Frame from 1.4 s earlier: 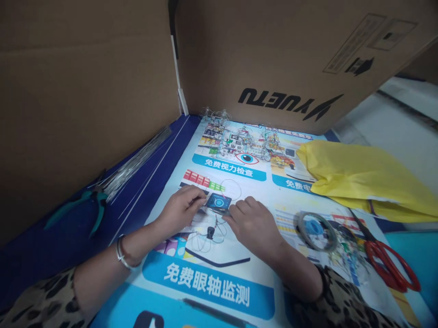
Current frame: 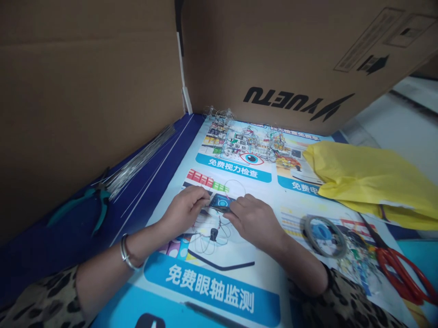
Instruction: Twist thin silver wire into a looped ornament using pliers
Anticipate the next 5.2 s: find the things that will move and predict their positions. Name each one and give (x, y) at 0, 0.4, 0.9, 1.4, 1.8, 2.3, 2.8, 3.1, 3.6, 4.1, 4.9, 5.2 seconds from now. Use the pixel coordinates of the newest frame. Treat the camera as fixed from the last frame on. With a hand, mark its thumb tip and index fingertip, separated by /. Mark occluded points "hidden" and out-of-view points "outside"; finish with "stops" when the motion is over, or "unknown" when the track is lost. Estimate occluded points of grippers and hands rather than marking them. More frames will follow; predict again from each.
left hand: (205, 200)/(208, 205) (206, 201)/(208, 206) (206, 206)/(210, 211) (201, 211)/(206, 215) (203, 218)/(212, 222) (203, 224)/(214, 226) (206, 207)/(208, 211) (211, 202)/(209, 206) (211, 202)/(211, 207) stops
right hand: (226, 214)/(234, 215) (227, 214)/(234, 214) (229, 217)/(236, 215) (227, 222)/(235, 220) (226, 223)/(234, 221) (226, 224)/(233, 224) (227, 218)/(235, 217) (231, 215)/(238, 213) (234, 214)/(239, 213) (232, 216)/(240, 217) (235, 216)/(242, 214) (235, 216)/(242, 214)

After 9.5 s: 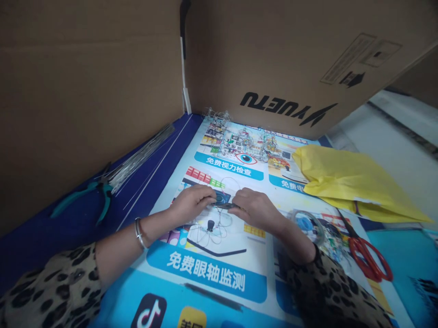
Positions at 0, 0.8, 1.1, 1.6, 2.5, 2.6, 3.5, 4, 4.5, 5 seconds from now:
yellow-handled pliers: (228, 206) (229, 206) (231, 208) (227, 212) (225, 208) (224, 206) (226, 209) (224, 211) (225, 234) (225, 234)
left hand: (213, 199)/(214, 203) (212, 198)/(215, 201) (212, 197)/(216, 199) (208, 198)/(213, 195) (206, 228)/(215, 220) (204, 229)/(215, 220) (202, 220)/(210, 208) (201, 223)/(209, 208) (199, 223)/(210, 209) (200, 231)/(211, 210)
right hand: (229, 211)/(236, 208) (230, 211)/(237, 210) (231, 213)/(237, 213) (230, 218)/(234, 216) (226, 211)/(231, 210) (227, 209)/(231, 209) (230, 213)/(230, 208) (228, 214)/(231, 211) (229, 240)/(229, 230) (228, 242)/(229, 232)

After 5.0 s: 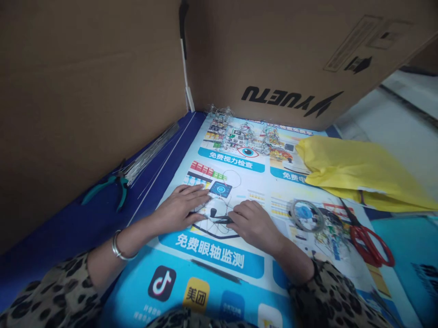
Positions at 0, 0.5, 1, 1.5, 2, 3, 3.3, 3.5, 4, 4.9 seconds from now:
yellow-handled pliers: (226, 220) (249, 197) (251, 203) (254, 201) (250, 204) (253, 204) (257, 195) (253, 179) (252, 180) (250, 183)
short silver wire piece: hidden hidden hidden hidden hidden (211, 167) (218, 164) (228, 173) (233, 178) (237, 183)
left hand: (203, 216)/(213, 198) (202, 172)/(204, 171) (210, 171)/(209, 172) (204, 170)/(202, 171) (200, 174)/(203, 173) (208, 168)/(207, 168) (214, 164)/(213, 165) (222, 168)/(221, 169) (233, 174)/(233, 171) (237, 178)/(238, 183)
right hand: (229, 226)/(229, 218) (252, 201)/(247, 197) (254, 196)/(251, 201) (247, 200)/(244, 196) (243, 202)/(239, 201) (243, 201)/(241, 201) (243, 192)/(242, 192) (236, 182)/(235, 178) (235, 182)/(235, 183) (233, 188)/(234, 191)

